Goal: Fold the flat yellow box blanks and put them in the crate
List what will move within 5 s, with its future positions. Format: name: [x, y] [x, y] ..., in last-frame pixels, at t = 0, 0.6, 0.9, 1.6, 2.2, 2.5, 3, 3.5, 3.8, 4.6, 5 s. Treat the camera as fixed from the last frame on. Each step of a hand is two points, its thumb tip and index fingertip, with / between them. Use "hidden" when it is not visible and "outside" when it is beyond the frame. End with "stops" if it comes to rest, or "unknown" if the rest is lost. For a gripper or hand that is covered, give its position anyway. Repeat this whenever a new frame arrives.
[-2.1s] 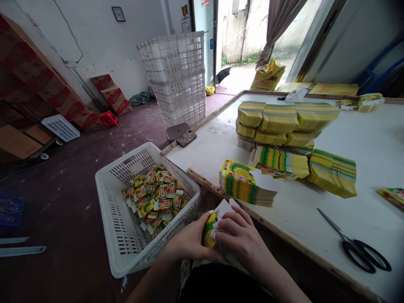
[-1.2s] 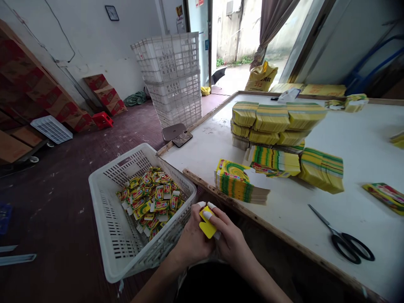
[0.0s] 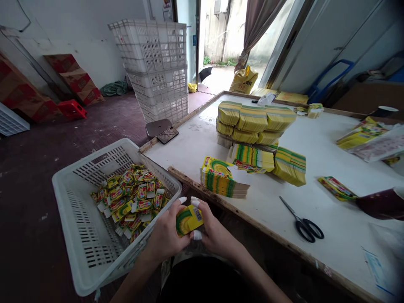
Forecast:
yellow box blank: [220, 168] [218, 165] [217, 163] [185, 207] [198, 218] [194, 213] [197, 219] [193, 215] [196, 215] hidden hidden
yellow box blank: hidden hidden hidden [218, 167] [218, 167] [218, 167] [218, 167] [218, 167] [218, 167] [213, 170] [177, 212]
left hand: [191, 231]/[186, 201] [173, 210]/[157, 193] [184, 218]/[180, 203] unknown
right hand: [194, 230]/[192, 205] [233, 178]/[231, 167] [233, 178]/[232, 167] [185, 226]/[190, 208] [201, 225]/[199, 209] [203, 209]/[195, 200] [194, 215]/[188, 200] [203, 220]/[193, 206] [201, 226]/[197, 216] [223, 186]/[226, 175] [179, 235]/[186, 212]

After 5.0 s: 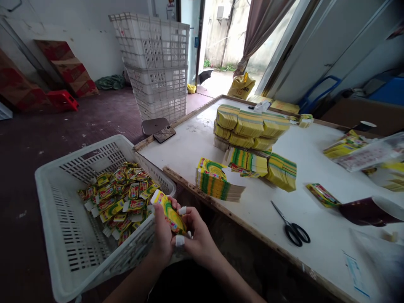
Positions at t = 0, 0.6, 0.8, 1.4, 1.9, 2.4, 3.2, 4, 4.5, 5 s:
yellow box blank: [170, 215] [192, 221] [193, 217] [200, 223] [189, 219] [191, 220] [146, 198] hidden hidden hidden
yellow box blank: [215, 169] [215, 169] [215, 169] [215, 169] [215, 169] [215, 169] [214, 169] [170, 209] [195, 226] [201, 221]
left hand: [156, 203]/[172, 201] [193, 246]/[188, 205] [192, 234]/[187, 203] [193, 239]/[196, 212] [187, 226]/[187, 207] [189, 230]/[185, 204] [174, 208]/[159, 188] [164, 204]/[173, 200] [186, 240]/[183, 197] [198, 236]/[195, 210]
right hand: [171, 238]/[180, 215] [196, 228]/[187, 225] [203, 217]/[211, 194] [194, 217]/[191, 198] [197, 223]/[194, 198] [196, 234]/[190, 223] [226, 179]/[225, 169] [170, 238]/[180, 212] [202, 226]/[193, 226] [196, 211]/[194, 198]

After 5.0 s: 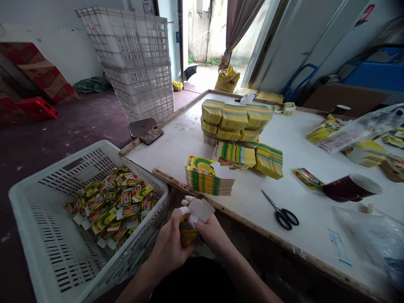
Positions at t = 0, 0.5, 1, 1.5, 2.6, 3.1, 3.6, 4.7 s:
yellow box blank: [192, 221] [182, 226] [184, 225] [179, 217] hidden hidden hidden hidden
yellow box blank: [204, 165] [204, 165] [204, 165] [204, 165] [156, 220] [187, 216] [192, 219] [187, 217]
left hand: [192, 236]/[186, 210] [186, 234]/[189, 214] [185, 235]/[182, 211] [178, 225]/[174, 205] unknown
right hand: [186, 212]/[184, 198] [188, 230]/[178, 207] [190, 237]/[185, 229] [184, 227]/[184, 198] [160, 258]/[167, 225] [198, 218]/[191, 218] [198, 210]/[198, 192] [190, 222]/[187, 199]

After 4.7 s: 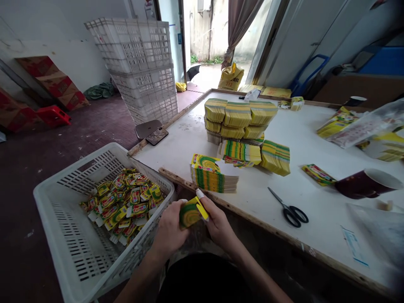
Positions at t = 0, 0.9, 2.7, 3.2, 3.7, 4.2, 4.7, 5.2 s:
folded yellow box: hidden hidden hidden hidden hidden [163, 192] [185, 202] [202, 206]
left hand: [188, 223]/[186, 203] [187, 220]/[186, 203] [185, 224]/[180, 202] [145, 194]/[141, 194] unknown
right hand: [196, 217]/[192, 195] [198, 210]/[195, 193] [187, 224]/[191, 193] [229, 202]/[226, 200] [223, 202]/[224, 201] [173, 205]/[170, 186] [201, 208]/[193, 191] [208, 206]/[200, 193]

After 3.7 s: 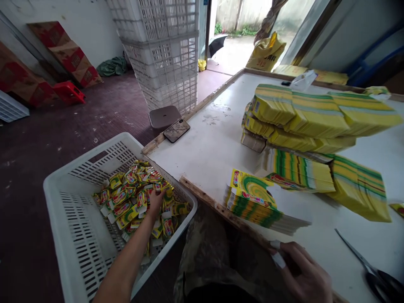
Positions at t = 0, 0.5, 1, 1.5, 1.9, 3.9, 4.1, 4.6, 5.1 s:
folded yellow box: hidden [192, 235] [223, 250] [254, 270] [256, 276] hidden hidden hidden hidden
yellow box blank: [254, 189] [254, 189] [254, 189] [254, 189] [254, 189] [237, 258] [236, 259] [236, 266] [253, 288]
right hand: [277, 254]/[276, 250] [209, 263]/[206, 231] [263, 292]/[246, 254] [273, 284]/[254, 252] [274, 282]/[252, 261] [245, 295]/[243, 265] [256, 276]/[251, 276] [266, 291]/[270, 260] [255, 301]/[238, 251]

